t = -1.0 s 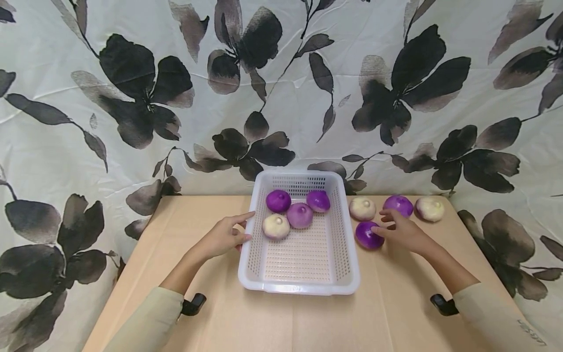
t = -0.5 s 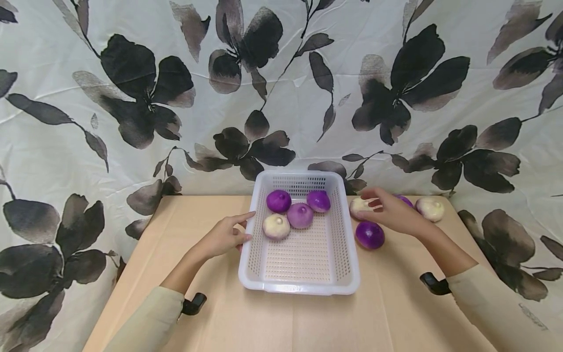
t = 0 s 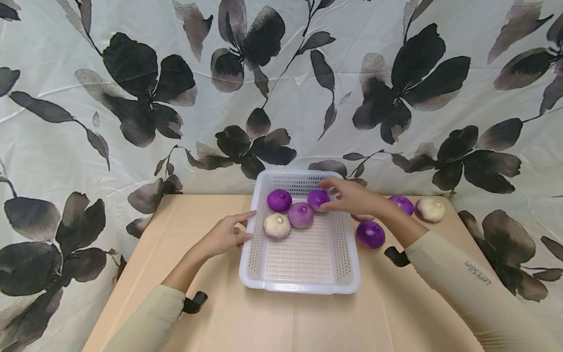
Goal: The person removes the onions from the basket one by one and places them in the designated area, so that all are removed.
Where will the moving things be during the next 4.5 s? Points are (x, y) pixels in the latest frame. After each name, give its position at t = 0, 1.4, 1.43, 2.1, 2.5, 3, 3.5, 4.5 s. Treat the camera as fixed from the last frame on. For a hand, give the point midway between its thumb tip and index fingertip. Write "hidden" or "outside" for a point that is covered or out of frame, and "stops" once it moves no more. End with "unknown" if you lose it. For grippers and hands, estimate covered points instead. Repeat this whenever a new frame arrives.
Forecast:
white onion: (277, 226) (275, 226) (275, 226) (275, 233) (276, 234) (276, 236) (276, 237) (330, 205)
right hand: (319, 196) (274, 223) (274, 223) (271, 232) (270, 235) (268, 235) (267, 237) (325, 204)

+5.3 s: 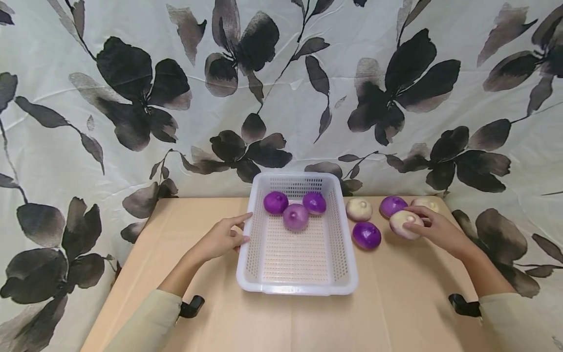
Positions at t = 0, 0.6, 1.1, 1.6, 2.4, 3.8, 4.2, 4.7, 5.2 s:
white onion: (406, 224) (405, 234) stops
light purple onion: (296, 218) (296, 218) (296, 218) (296, 218) (296, 218) (296, 218) (293, 216) (290, 225) (286, 227)
right hand: (405, 218) (408, 227) (409, 229) (409, 229) (393, 193) (287, 202) (286, 211) (286, 221) (278, 225)

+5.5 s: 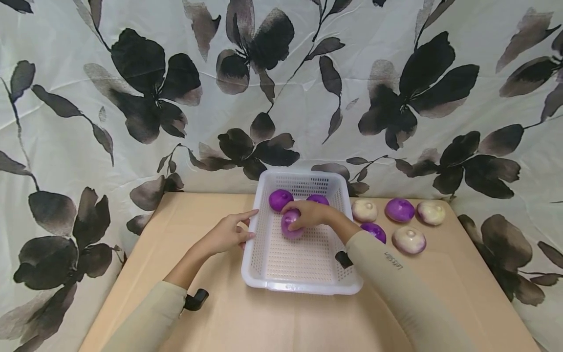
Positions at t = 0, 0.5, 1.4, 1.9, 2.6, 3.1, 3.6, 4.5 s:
light purple onion: (293, 224) (312, 202) (420, 203) (449, 228) (447, 244) stops
right hand: (283, 222) (304, 198) (419, 194) (453, 220) (456, 236) (454, 237) (457, 238) (400, 191)

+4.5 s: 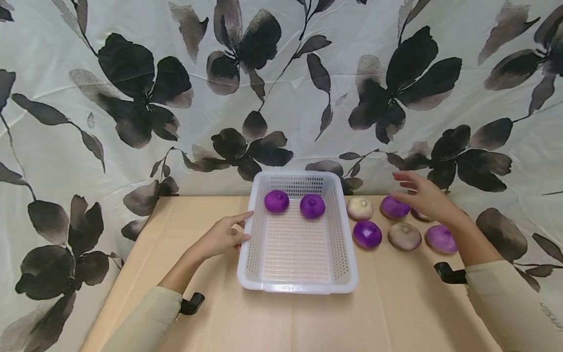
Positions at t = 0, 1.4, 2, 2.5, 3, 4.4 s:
dark purple onion: (312, 206) (311, 207) (308, 206) (308, 198) (312, 186) (381, 240)
right hand: (392, 184) (307, 196) (305, 201) (303, 196) (306, 182) (373, 239)

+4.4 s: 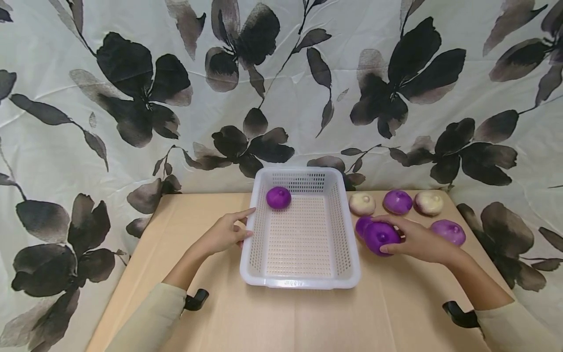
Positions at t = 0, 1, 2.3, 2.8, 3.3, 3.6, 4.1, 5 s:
dark purple onion: (383, 238) (381, 255) stops
right hand: (375, 236) (370, 255) (379, 246) (348, 207) (304, 190) (287, 185) (280, 189) (277, 192)

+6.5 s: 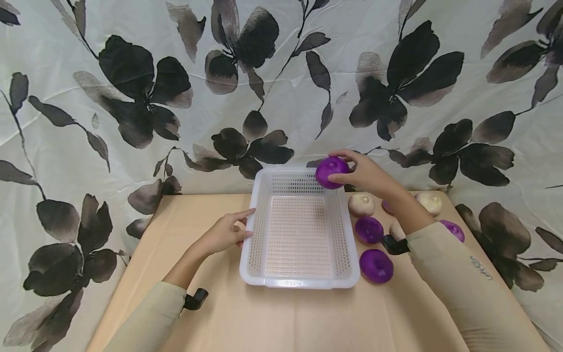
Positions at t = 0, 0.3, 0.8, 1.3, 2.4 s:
dark purple onion: (333, 173) (361, 187) (403, 226) (418, 257) (420, 268)
right hand: (329, 166) (358, 179) (400, 221) (417, 251) (419, 262)

